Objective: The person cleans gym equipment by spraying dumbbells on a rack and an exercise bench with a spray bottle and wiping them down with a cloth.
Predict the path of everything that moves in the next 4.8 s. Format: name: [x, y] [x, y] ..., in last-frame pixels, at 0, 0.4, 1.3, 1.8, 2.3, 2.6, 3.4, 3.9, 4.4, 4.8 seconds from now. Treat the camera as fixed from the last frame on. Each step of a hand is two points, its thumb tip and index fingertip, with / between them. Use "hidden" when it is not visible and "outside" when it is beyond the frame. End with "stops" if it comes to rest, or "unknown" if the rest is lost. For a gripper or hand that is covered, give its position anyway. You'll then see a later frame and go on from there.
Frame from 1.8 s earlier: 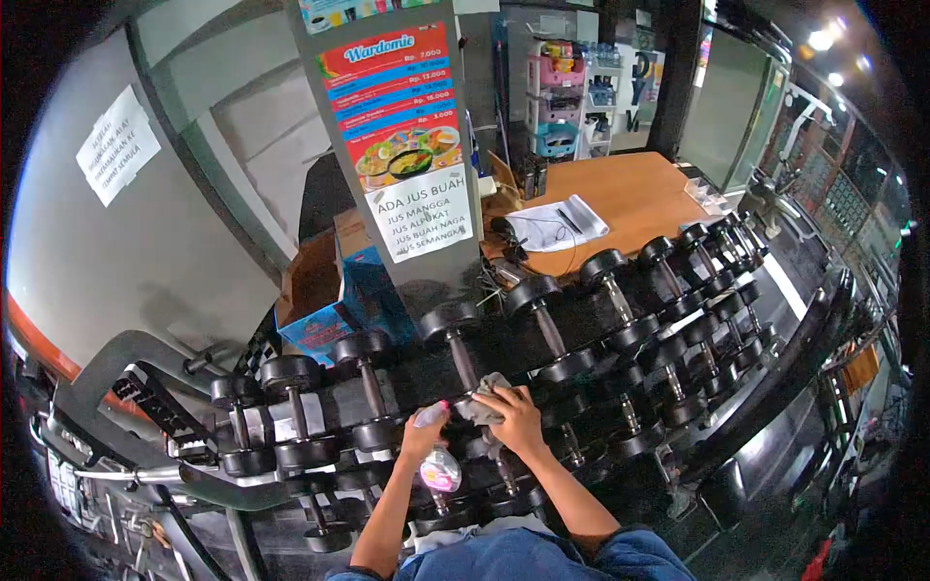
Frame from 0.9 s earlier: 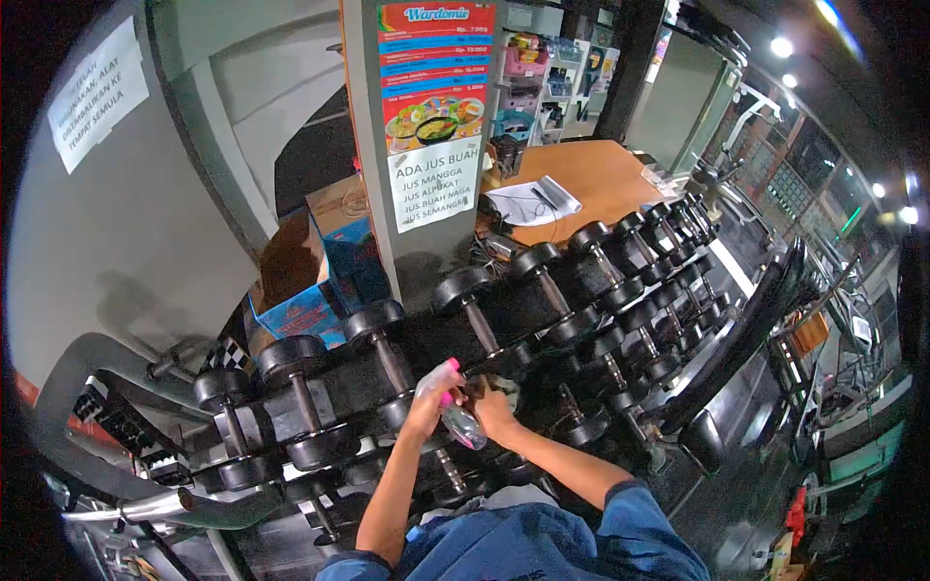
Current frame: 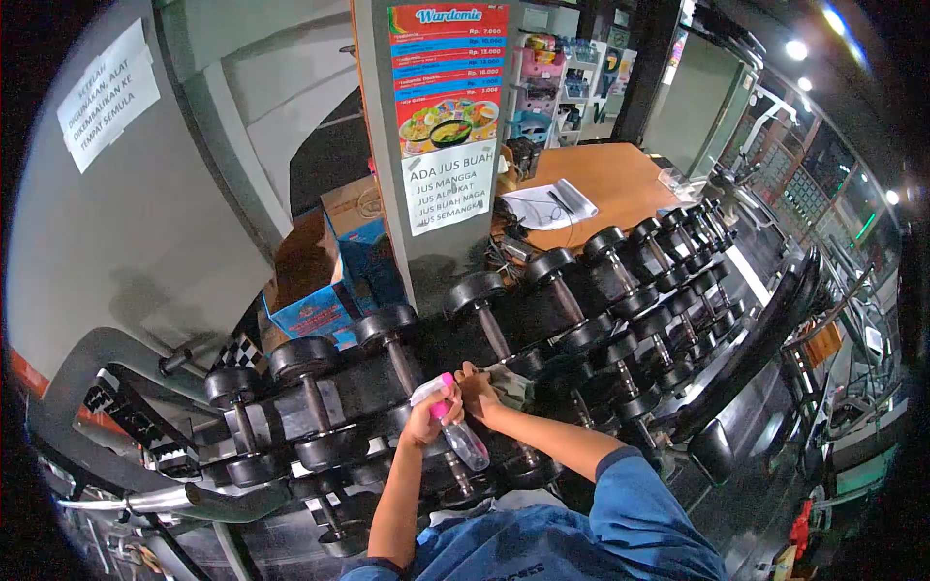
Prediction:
clear spray bottle with pink nozzle: [458, 431] [462, 432] [468, 431] [469, 434] [470, 435] [466, 432] [481, 399] [482, 398] [487, 402] [485, 405]
grey cleaning cloth: [509, 388] [512, 385] [512, 402] [506, 406] [501, 413] [509, 399] [576, 372] [569, 349] [494, 344] [488, 325]
left hand: [444, 384]/[452, 397] [461, 385]/[465, 395] [475, 387]/[486, 383] [474, 387]/[481, 391] [475, 388]/[482, 393] [472, 386]/[482, 391] [484, 340]/[482, 346] [492, 346]/[481, 352] [510, 360]/[486, 360] [508, 362]/[487, 360]
right hand: [469, 390]/[471, 385] [524, 385]/[515, 368] [537, 379]/[526, 379] [528, 385]/[513, 385] [515, 396]/[505, 393] [528, 382]/[512, 379] [579, 365]/[572, 368] [567, 339]/[562, 337] [507, 349]/[499, 353] [503, 329]/[482, 325]

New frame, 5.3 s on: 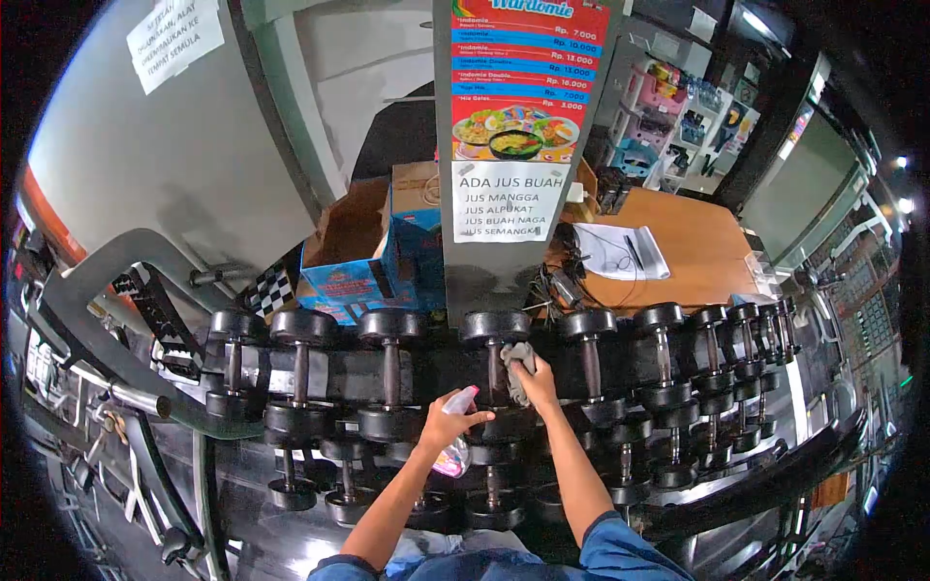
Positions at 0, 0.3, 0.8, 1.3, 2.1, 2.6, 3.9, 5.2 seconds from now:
clear spray bottle with pink nozzle: [453, 446] [453, 448] [453, 451] [443, 437] [433, 374] [441, 367] [444, 363] [415, 362]
grey cleaning cloth: [517, 366] [510, 396] [481, 358] [481, 393] [512, 370] [525, 361] [522, 319] [506, 333]
left hand: [494, 416]/[478, 394] [494, 416]/[475, 393] [494, 416]/[466, 409] [455, 395]/[461, 384] [479, 321]/[474, 325] [466, 319]/[470, 322] [462, 318]/[463, 324] [419, 342]/[417, 350]
right hand: [512, 361]/[516, 353] [511, 405]/[511, 393] [489, 361]/[479, 349] [486, 388]/[484, 388] [518, 361]/[524, 359] [526, 357]/[538, 345] [518, 319]/[522, 307] [454, 339]/[453, 339]

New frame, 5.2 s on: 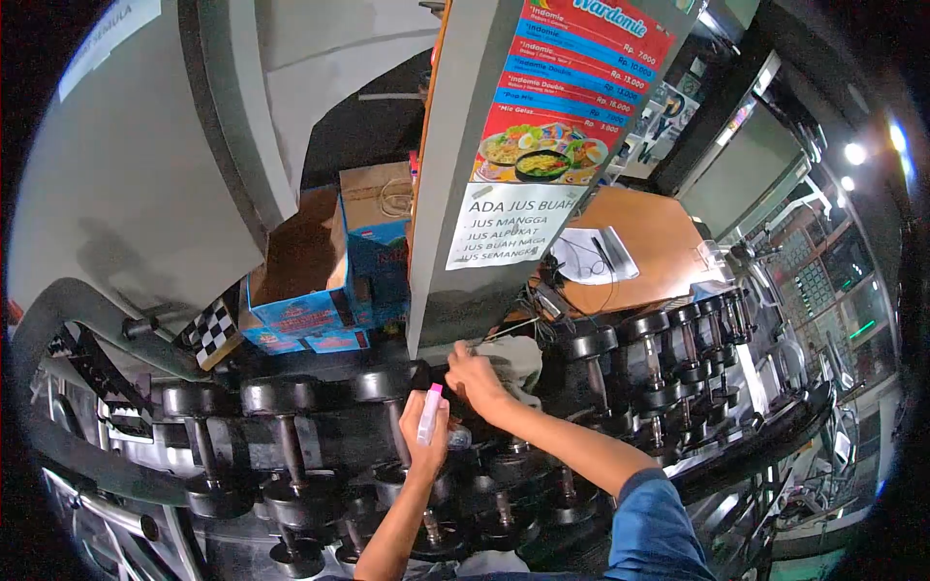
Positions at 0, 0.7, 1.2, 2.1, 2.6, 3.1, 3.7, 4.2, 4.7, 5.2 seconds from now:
clear spray bottle with pink nozzle: [440, 424] [444, 423] [460, 427] [462, 426] [454, 424] [455, 426] [457, 427] [465, 435] [514, 458] [532, 511]
grey cleaning cloth: [510, 363] [520, 374] [518, 390] [517, 397] [520, 390] [514, 396] [505, 396] [553, 388] [597, 437] [574, 459]
left hand: [441, 402]/[439, 410] [455, 402]/[450, 407] [475, 407]/[465, 409] [475, 405]/[471, 412] [468, 406]/[462, 410] [466, 403]/[461, 408] [471, 406]/[464, 409] [483, 411]/[473, 417] [532, 438]/[523, 445] [565, 484]/[551, 487]
right hand: [455, 377]/[452, 376] [525, 380]/[515, 358] [516, 382]/[518, 380] [529, 375]/[536, 372] [513, 389]/[526, 386] [487, 397]/[489, 394] [512, 388]/[523, 390] [586, 369]/[589, 365] [610, 415]/[598, 408] [580, 476]/[587, 466]

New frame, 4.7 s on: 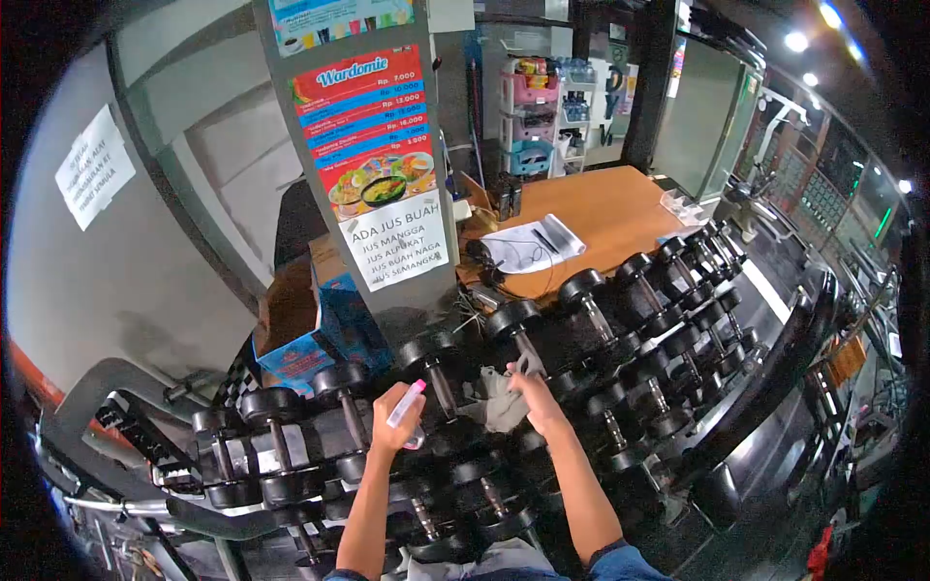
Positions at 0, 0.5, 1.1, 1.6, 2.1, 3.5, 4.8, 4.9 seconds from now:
clear spray bottle with pink nozzle: [408, 417] [425, 463] [426, 511] [466, 497] [511, 453] [509, 440] stops
grey cleaning cloth: [506, 398] [506, 427] [516, 503] [554, 502] [599, 429] [569, 384] stops
left hand: [420, 398]/[416, 406] [448, 435]/[441, 440] [454, 484]/[459, 477] [492, 461]/[496, 455] [540, 410]/[535, 416] [531, 395]/[527, 398] [523, 392]/[527, 396] [517, 392]/[524, 399]
right hand: [506, 372]/[504, 371] [514, 443]/[527, 434] [504, 510]/[510, 503] [578, 490]/[578, 478] [599, 433]/[609, 415] [565, 391]/[571, 379] [558, 401]/[560, 389] [566, 392]/[572, 380]

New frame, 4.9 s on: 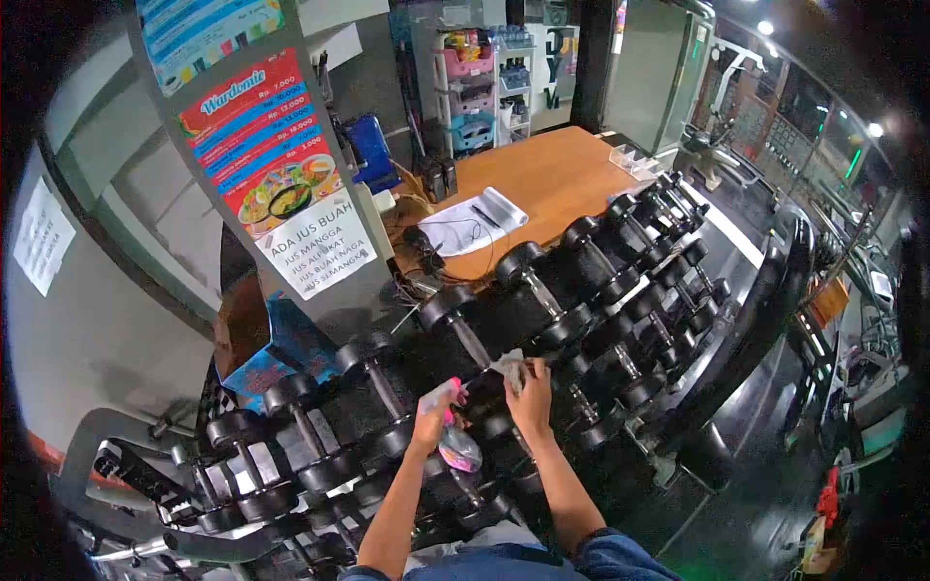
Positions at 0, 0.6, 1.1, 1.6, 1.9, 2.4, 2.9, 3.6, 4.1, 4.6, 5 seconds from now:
clear spray bottle with pink nozzle: [455, 436] [431, 446] [432, 447] [432, 448] [435, 447] [439, 450] [466, 437] [477, 423] stops
grey cleaning cloth: [510, 369] [496, 380] [474, 407] [473, 413] [472, 403] [493, 421] [521, 399] [516, 400] [524, 390] [501, 405] [518, 397]
left hand: [453, 388]/[464, 393] [432, 396]/[448, 405] [426, 395]/[444, 405] [431, 397]/[447, 408] [434, 397]/[450, 408] [446, 401]/[455, 410] [480, 392]/[470, 387] [495, 384]/[476, 381] stops
right hand: [509, 380]/[514, 366] [487, 422]/[484, 404] [476, 398]/[483, 386] [473, 414]/[469, 404] [481, 406]/[476, 398] [491, 418]/[505, 406] [510, 390]/[518, 386] [507, 396]/[511, 390] [519, 383]/[524, 379] [497, 399]/[500, 393] [509, 393]/[514, 385]

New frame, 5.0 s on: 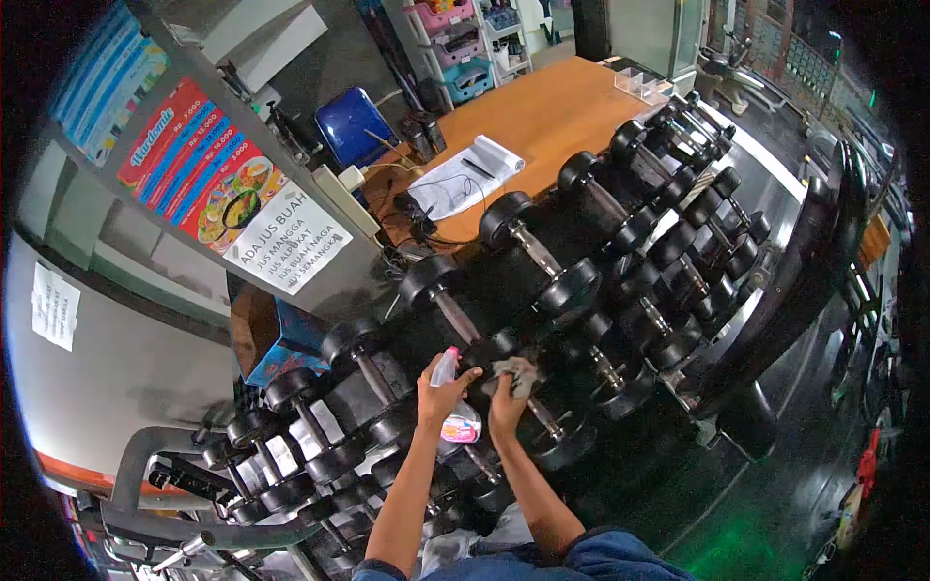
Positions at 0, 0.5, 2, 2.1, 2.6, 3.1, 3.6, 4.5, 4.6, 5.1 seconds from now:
clear spray bottle with pink nozzle: [459, 413] [458, 413] [349, 541] [343, 542] [342, 519] [415, 438] [450, 392] [445, 389] [444, 390] [456, 401]
grey cleaning cloth: [514, 376] [527, 363] [436, 494] [427, 496] [457, 471] [524, 334] [525, 296] [522, 312] [520, 311] [446, 301]
left hand: [481, 368]/[461, 368] [479, 368]/[460, 366] [340, 507]/[350, 507] [334, 509]/[344, 510] [332, 483]/[346, 483] [409, 375]/[415, 382] [440, 326]/[437, 337] [435, 325]/[435, 331] [432, 326]/[434, 333] [468, 349]/[442, 357]
right hand: [503, 372]/[509, 362] [525, 353]/[529, 347] [443, 500]/[451, 477] [436, 505]/[445, 485] [457, 483]/[486, 460] [529, 305]/[544, 290] [513, 304]/[516, 277] [512, 321]/[518, 293] [510, 320]/[514, 292] [457, 314]/[451, 297]

